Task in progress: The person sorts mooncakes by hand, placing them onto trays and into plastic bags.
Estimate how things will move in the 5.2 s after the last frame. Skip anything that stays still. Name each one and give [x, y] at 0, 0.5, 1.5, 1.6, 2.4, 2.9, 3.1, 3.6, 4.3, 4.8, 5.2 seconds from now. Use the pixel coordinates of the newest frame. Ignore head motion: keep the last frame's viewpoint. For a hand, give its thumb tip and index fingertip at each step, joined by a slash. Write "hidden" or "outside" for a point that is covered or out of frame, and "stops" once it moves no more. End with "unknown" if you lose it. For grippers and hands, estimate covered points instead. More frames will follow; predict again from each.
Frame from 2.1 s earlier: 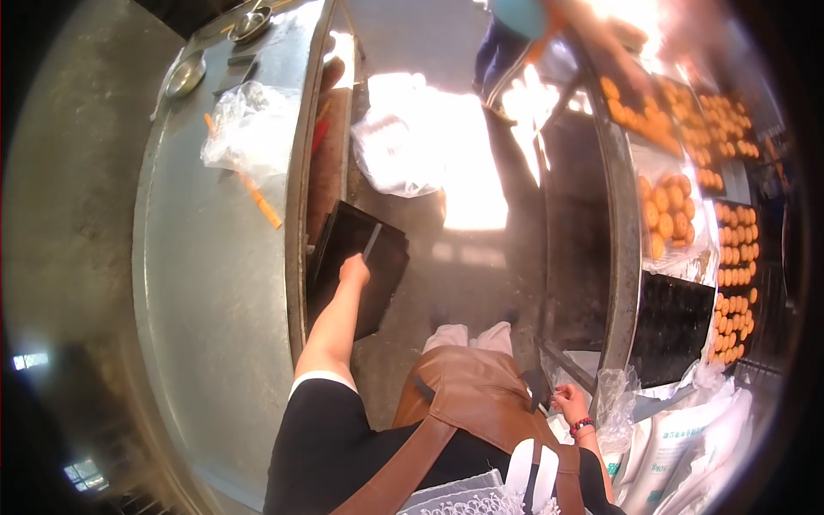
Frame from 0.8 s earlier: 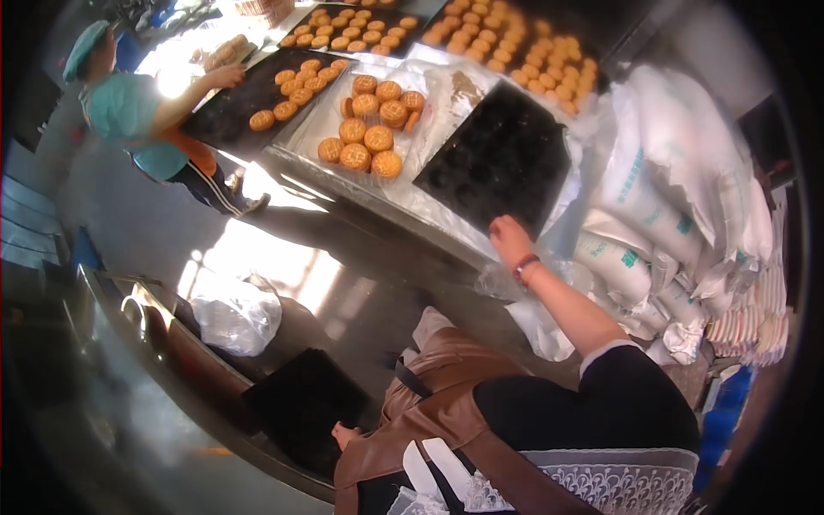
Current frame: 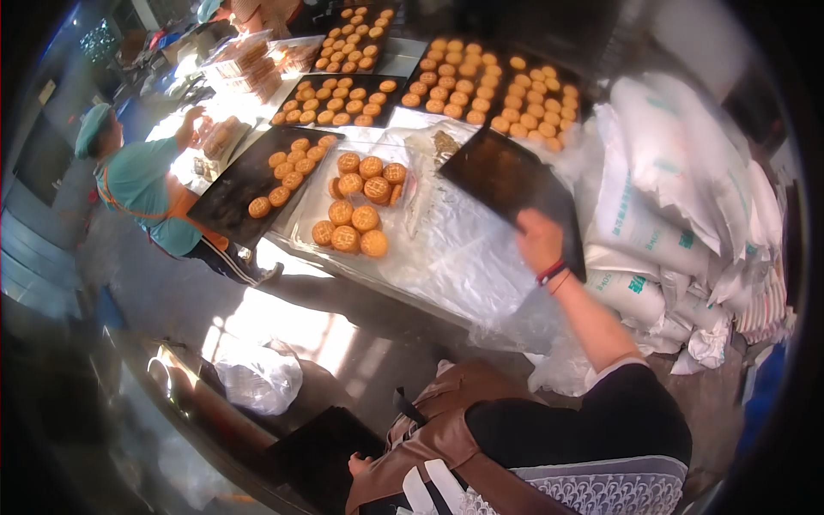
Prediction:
empty black baking tray: [518, 191] [617, 143] [233, 465] [251, 481] [292, 493] [295, 468] [298, 463] [293, 467] [293, 467] hidden hidden
thin clear plastic bag: [521, 328] [521, 328] [521, 328] [521, 328] [521, 328] [521, 328] [521, 328] [521, 328] [521, 328] [587, 320] [652, 267]
left hand: [368, 458]/[357, 453] [342, 434]/[333, 426] [201, 494]/[187, 469] [215, 462]/[191, 448] [308, 482]/[306, 481] [309, 470]/[312, 469] [304, 472]/[306, 472] [354, 472]/[343, 467] [320, 430]/[303, 420] [326, 356]/[323, 344] [324, 329]/[326, 319]
right hand: [523, 230]/[522, 226] [672, 147]/[674, 126] [226, 468]/[221, 454] [235, 465]/[233, 450] [356, 430]/[344, 422] [468, 382]/[464, 374] [473, 391]/[469, 384] [452, 405]/[446, 398] [521, 328]/[531, 297] [608, 302]/[608, 303] [692, 257]/[684, 248]

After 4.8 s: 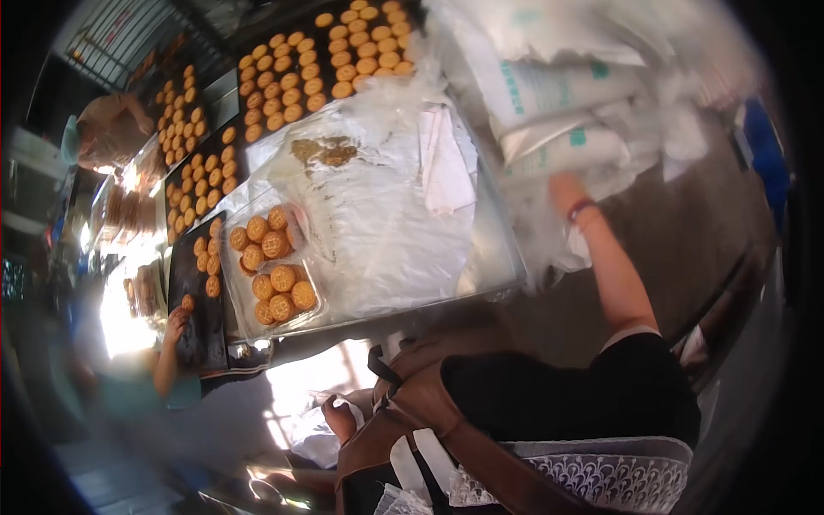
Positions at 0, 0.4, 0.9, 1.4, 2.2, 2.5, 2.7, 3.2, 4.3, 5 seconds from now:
thin clear plastic bag: [543, 221] [575, 143] [295, 215] [360, 220] [413, 243] [471, 266] [453, 320] [514, 317] [658, 67] [619, 51]
left hand: [342, 405]/[333, 398] [322, 390]/[318, 381] [368, 249]/[360, 235] [327, 257]/[296, 233] [396, 253]/[410, 237] [436, 278]/[451, 267] [453, 298]/[460, 282] [493, 335]/[491, 290] [440, 250]/[427, 232] [417, 292]/[403, 285]
right hand: [554, 191]/[554, 191] [618, 103]/[602, 97] [372, 239]/[355, 179] [444, 234]/[434, 210] [478, 272]/[470, 236] [502, 226]/[483, 222] [466, 263]/[449, 249] [551, 313]/[535, 273] [658, 75]/[673, 71] [597, 54]/[596, 50]

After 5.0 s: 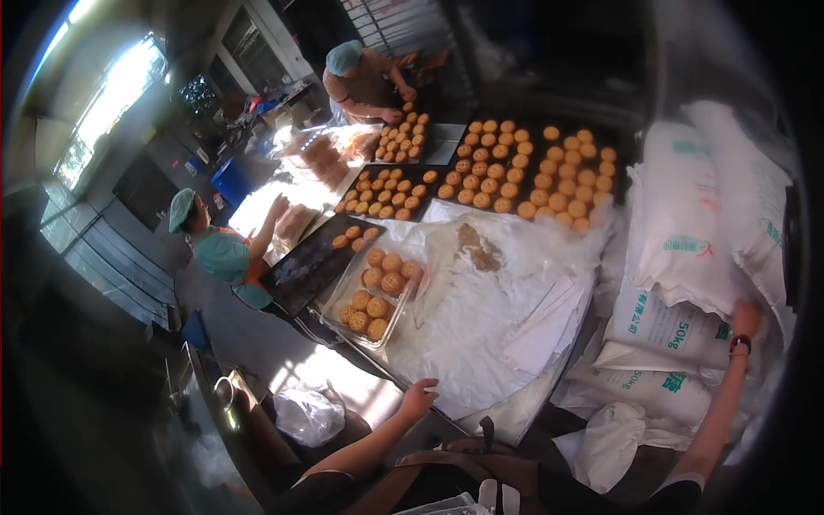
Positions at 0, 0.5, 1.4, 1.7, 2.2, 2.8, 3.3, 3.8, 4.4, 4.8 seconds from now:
left hand: [436, 394]/[434, 382] [419, 399]/[424, 386] [430, 402]/[434, 392] [425, 402]/[427, 391] [423, 396]/[395, 382] [427, 395]/[401, 378] [414, 411]/[394, 389] [383, 406]/[380, 386] [387, 373]/[396, 365] [385, 348]/[395, 340]
right hand: [739, 308]/[741, 302] [740, 317]/[749, 306] [756, 316]/[759, 312] [754, 312]/[758, 315] [745, 298]/[751, 294] [744, 294]/[748, 295] [721, 346]/[730, 330] [517, 407]/[514, 393] [424, 402]/[425, 392] [467, 343]/[470, 334]

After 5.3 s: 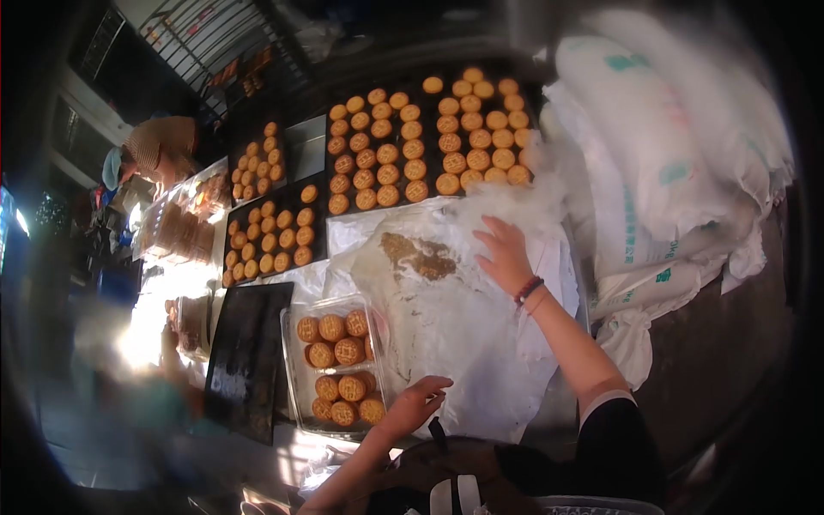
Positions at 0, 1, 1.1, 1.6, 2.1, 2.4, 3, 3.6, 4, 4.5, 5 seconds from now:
black baking tray of mooncakes: [377, 149] [374, 155] [374, 156] [372, 153] [383, 157] [387, 189] [488, 314] [485, 334] stops
round golden mooncake: [366, 200] [365, 199] [366, 199] [361, 196] [380, 203] [385, 250] [477, 413] [479, 413] [471, 423] [472, 418] [468, 413]
round golden mooncake: [339, 203] [339, 204] [340, 204] [329, 202] [345, 217] [342, 266] [429, 414] [442, 413] stops
left hand: [439, 397]/[447, 381] [326, 195]/[320, 190] [327, 193]/[322, 189] [316, 179]/[314, 186] [323, 189]/[323, 198] [319, 223]/[320, 233] [407, 375]/[406, 383] [425, 401]/[419, 391] [358, 442]/[357, 432] [290, 425]/[292, 429] [269, 411]/[274, 410]
right hand: [479, 259]/[477, 237] [422, 191]/[423, 190] [423, 198]/[423, 195] [423, 185]/[425, 178] [433, 149]/[438, 158] [464, 194]/[460, 202] [578, 356]/[568, 361] [549, 378]/[556, 377] [488, 416]/[493, 406] [466, 425]/[476, 407] [454, 425]/[463, 397]

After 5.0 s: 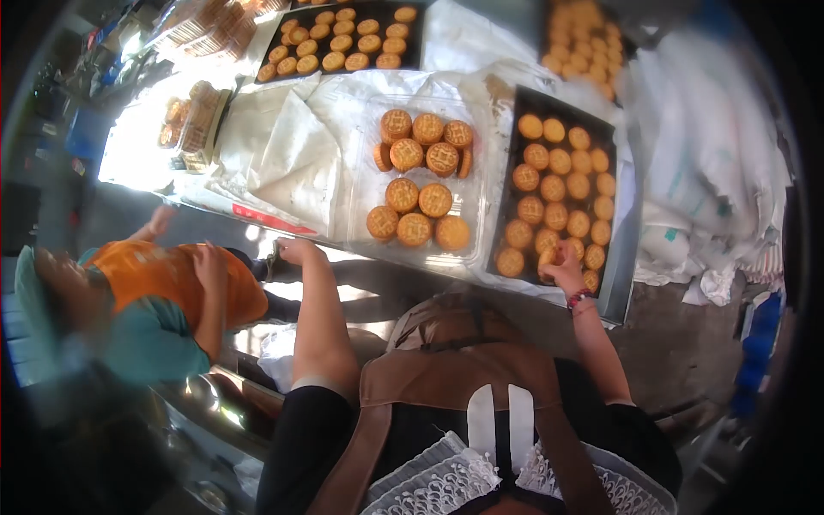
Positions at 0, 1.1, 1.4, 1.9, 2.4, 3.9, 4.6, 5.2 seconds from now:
round golden mooncake: [550, 263] [458, 201] stops
round golden mooncake: [510, 261] [510, 261] [513, 258] [386, 187] [378, 195] stops
left hand: [283, 234]/[286, 236] [291, 224]/[284, 228] [291, 225]/[285, 229] [291, 225]/[283, 230] [290, 225]/[284, 230] [290, 226]/[286, 228] [295, 226]/[283, 227] [356, 193]/[338, 186]
right hand: [541, 270]/[554, 242] [503, 262]/[523, 253] [511, 258]/[525, 256] [377, 185]/[392, 171] [511, 177]/[513, 173] [459, 223]/[466, 217] [522, 247]/[523, 267] [490, 210]/[496, 215]

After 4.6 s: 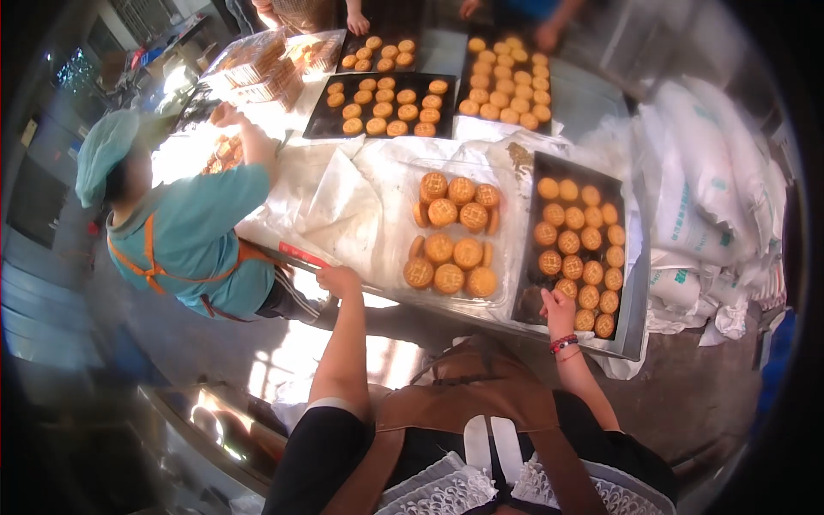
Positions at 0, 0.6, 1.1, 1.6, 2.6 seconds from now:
clear plastic box of mooncakes: [453, 234] [453, 234] [454, 234] [433, 231] [346, 204]
round golden mooncake: [487, 254] [487, 254] [487, 254] [472, 250] [376, 212]
round golden mooncake: [416, 247] [416, 247] [416, 247] [398, 243] [314, 220]
left hand: [336, 271]/[325, 271] [399, 242]/[383, 235] [407, 246]/[399, 248] [382, 239]/[376, 238] [308, 221]/[299, 220]
right hand: [543, 289]/[545, 306] [515, 259]/[520, 264] [503, 266]/[510, 267] [489, 262]/[500, 262] [387, 213]/[394, 222]

